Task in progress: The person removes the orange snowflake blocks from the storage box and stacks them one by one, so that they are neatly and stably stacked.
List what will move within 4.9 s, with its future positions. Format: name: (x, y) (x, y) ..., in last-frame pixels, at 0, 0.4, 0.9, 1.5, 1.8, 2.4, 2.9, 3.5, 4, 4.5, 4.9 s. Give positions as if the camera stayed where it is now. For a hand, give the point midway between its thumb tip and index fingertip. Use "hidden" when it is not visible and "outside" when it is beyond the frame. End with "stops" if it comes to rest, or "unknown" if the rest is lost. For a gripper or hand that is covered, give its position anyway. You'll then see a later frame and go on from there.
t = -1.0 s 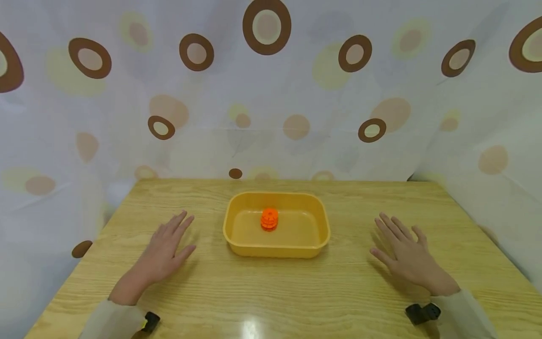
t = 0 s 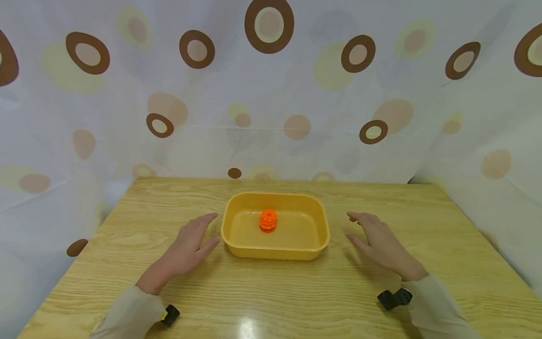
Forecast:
left hand: (227, 223) (229, 219) (238, 215) stops
right hand: (350, 222) (334, 212) (314, 208) (300, 201) (292, 203) (277, 203) (273, 208) (273, 211) stops

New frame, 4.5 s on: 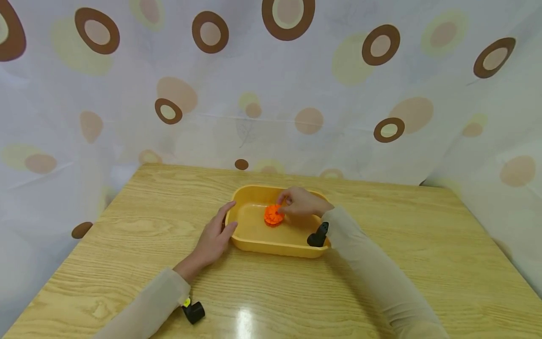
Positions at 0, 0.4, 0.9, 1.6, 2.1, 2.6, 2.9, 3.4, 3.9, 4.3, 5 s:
orange snowflake block: (275, 212) (277, 215) (278, 208) (296, 193) (313, 197) (329, 202) (342, 208) (352, 220) (355, 232) stops
right hand: (283, 209) (283, 208) (285, 201) (303, 187) (320, 191) (338, 197) (350, 203) (357, 215) (358, 223) (358, 217) (357, 201)

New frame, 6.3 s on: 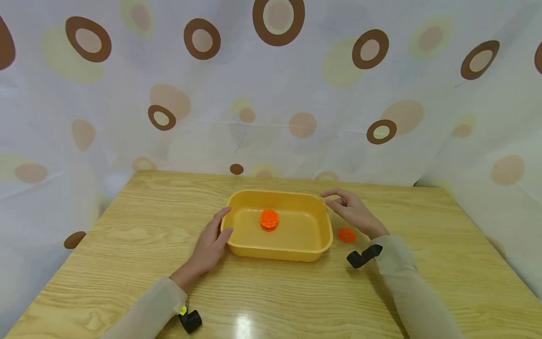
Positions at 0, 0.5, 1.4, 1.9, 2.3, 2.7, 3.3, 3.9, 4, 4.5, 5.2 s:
right hand: (327, 198) (318, 195) (299, 193) (289, 193) (281, 200) (276, 208) (275, 211) (276, 213) (276, 212) (279, 213) (279, 210)

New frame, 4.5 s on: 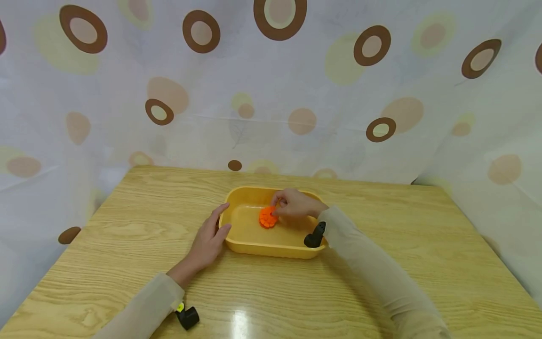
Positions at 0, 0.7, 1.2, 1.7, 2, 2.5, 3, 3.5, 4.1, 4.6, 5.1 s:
orange snowflake block: (270, 215) (272, 214) (271, 207) (275, 202) (283, 197) (301, 197) (324, 201) (343, 212) (344, 227) stops
right hand: (278, 211) (278, 208) (278, 202) (283, 196) (289, 191) (308, 191) (331, 196) (349, 209) (348, 220) stops

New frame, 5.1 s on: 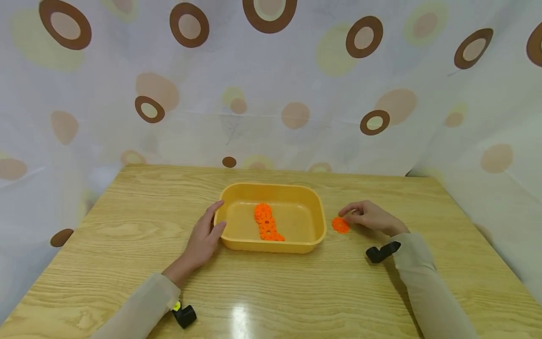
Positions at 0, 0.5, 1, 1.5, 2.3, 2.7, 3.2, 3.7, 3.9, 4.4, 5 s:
right hand: (345, 215) (343, 203) (330, 193) (309, 193) (280, 207) (274, 221) (273, 226) (275, 226) (275, 224) (275, 219) (280, 209)

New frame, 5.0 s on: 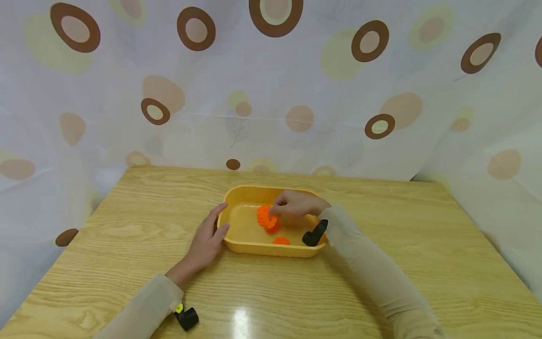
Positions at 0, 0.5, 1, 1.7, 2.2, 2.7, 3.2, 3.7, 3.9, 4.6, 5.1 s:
orange snowflake block: (268, 219) (272, 208) (283, 194) (319, 185) (335, 198) (342, 211) (345, 225) (345, 227) stops
right hand: (284, 212) (285, 205) (295, 193) (331, 187) (346, 202) (351, 212) (354, 223) (355, 224) (354, 223) (350, 218) (338, 204)

